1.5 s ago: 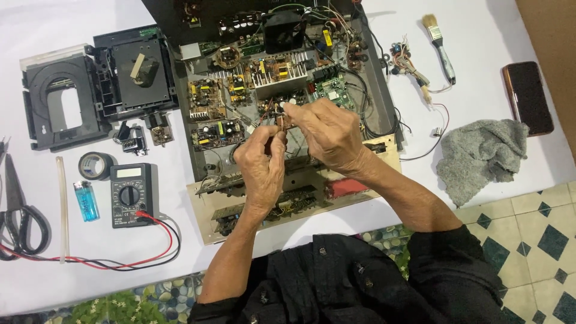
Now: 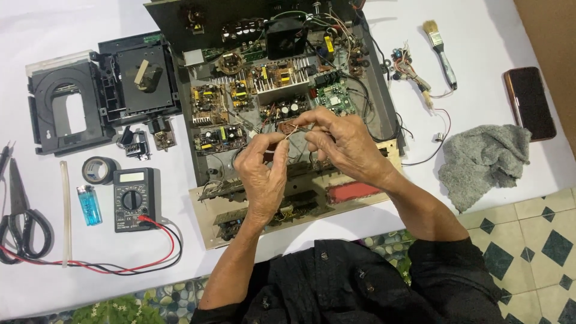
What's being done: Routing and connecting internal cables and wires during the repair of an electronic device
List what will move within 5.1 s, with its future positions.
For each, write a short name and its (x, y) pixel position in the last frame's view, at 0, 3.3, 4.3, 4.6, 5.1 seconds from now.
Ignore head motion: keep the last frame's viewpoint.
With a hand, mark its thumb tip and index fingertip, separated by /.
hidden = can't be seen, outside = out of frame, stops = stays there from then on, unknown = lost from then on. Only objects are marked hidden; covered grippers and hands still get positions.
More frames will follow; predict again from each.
slim metal craft knife: (311, 131) hidden (312, 136) (313, 137) (322, 148)
right hand: (307, 133)/(296, 125) outside (311, 133)/(292, 121) (310, 133)/(292, 119) (314, 136)/(292, 120)

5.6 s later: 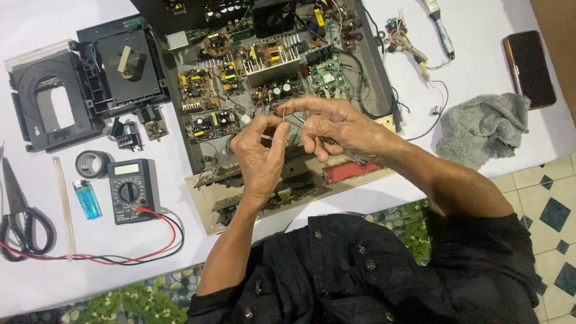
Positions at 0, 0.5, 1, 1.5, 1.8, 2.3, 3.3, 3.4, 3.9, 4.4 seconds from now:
thin gray cable with stripped end: (284, 118) (285, 119) (285, 120) (288, 122) (286, 121) (286, 122) (291, 133) (291, 133) (283, 124) (281, 121)
slim metal craft knife: (322, 137) (323, 140) (315, 134) (309, 130) (296, 114) (300, 112) hidden hidden hidden hidden
right hand: (309, 120)/(287, 105) (307, 123)/(286, 109) (303, 125)/(284, 110) (298, 121)/(279, 109) (299, 114)/(281, 105) (301, 116)/(289, 105) (312, 127)/(303, 129) (311, 130)/(301, 130) (296, 126)/(292, 122) (286, 111)/(281, 107)

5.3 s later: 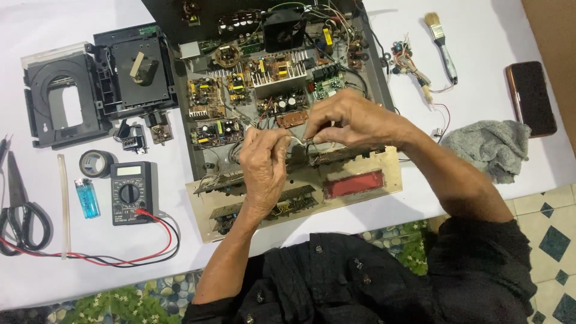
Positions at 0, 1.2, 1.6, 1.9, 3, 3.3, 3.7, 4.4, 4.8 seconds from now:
thin gray cable with stripped end: (297, 140) (287, 127) (288, 123) (288, 127) (292, 130) (293, 131) (290, 130) stops
slim metal craft knife: hidden hidden hidden (356, 63) (326, 150) (325, 154) (309, 135) hidden hidden
right hand: (314, 135)/(307, 138) (290, 121)/(291, 115) (300, 110)/(298, 103) (356, 67)/(358, 57) (310, 131)/(290, 120) (307, 134)/(288, 122) (309, 132)/(289, 120) (301, 124)/(283, 110) (330, 98)/(314, 84)

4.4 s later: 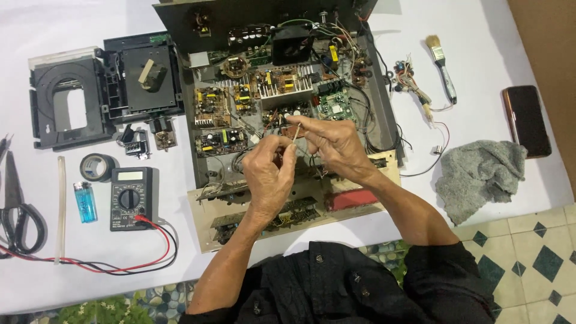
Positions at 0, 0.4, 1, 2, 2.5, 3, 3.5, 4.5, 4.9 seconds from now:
slim metal craft knife: hidden hidden hidden (307, 149) (317, 136) (309, 143) (309, 141) (305, 139) hidden
right hand: (306, 132)/(289, 118) (334, 108)/(319, 94) (303, 132)/(303, 127) (307, 156)/(299, 136) (325, 133)/(307, 132) (313, 145)/(297, 135) (309, 143)/(297, 136) (302, 139)/(295, 134) (301, 133)/(294, 127)

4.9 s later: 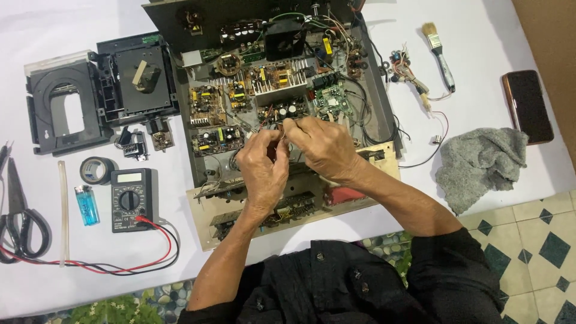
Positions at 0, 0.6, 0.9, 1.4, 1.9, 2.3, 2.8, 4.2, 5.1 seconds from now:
slim metal craft knife: hidden hidden hidden hidden hidden hidden (339, 103) (347, 111) hidden
left hand: (284, 137)/(285, 138) (284, 140)/(284, 141) (283, 139)/(285, 138) (283, 138)/(283, 137) (280, 136)/(281, 134) (277, 135)/(280, 136) (273, 134)/(280, 135) (279, 137)/(282, 139) (272, 134)/(279, 137)
right hand: (295, 128)/(287, 122) (295, 126)/(288, 124) (294, 128)/(287, 120) (291, 123)/(281, 117) (285, 117)/(277, 112) (292, 115)/(281, 112) (300, 111)/(297, 118) (286, 119)/(294, 124) (288, 137)/(284, 143)

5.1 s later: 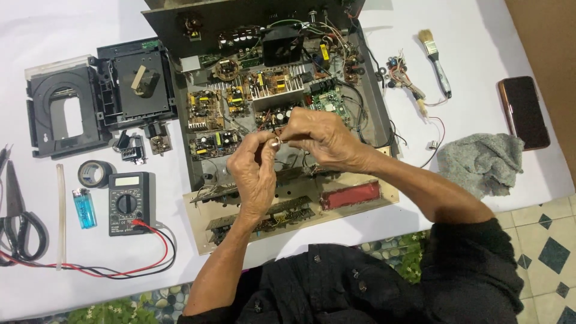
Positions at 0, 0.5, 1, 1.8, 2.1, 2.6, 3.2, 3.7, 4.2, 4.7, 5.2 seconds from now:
slim metal craft knife: hidden hidden (342, 122) (346, 104) (346, 101) hidden hidden hidden hidden hidden hidden
right hand: (287, 140)/(282, 145) (277, 128)/(278, 134) (280, 128)/(281, 128) (287, 122)/(296, 126) (305, 127)/(299, 136) (299, 137)/(288, 142) (287, 132)/(283, 133) (286, 132)/(282, 134) (289, 133)/(287, 136) (286, 130)/(285, 133) (285, 137)/(290, 143)

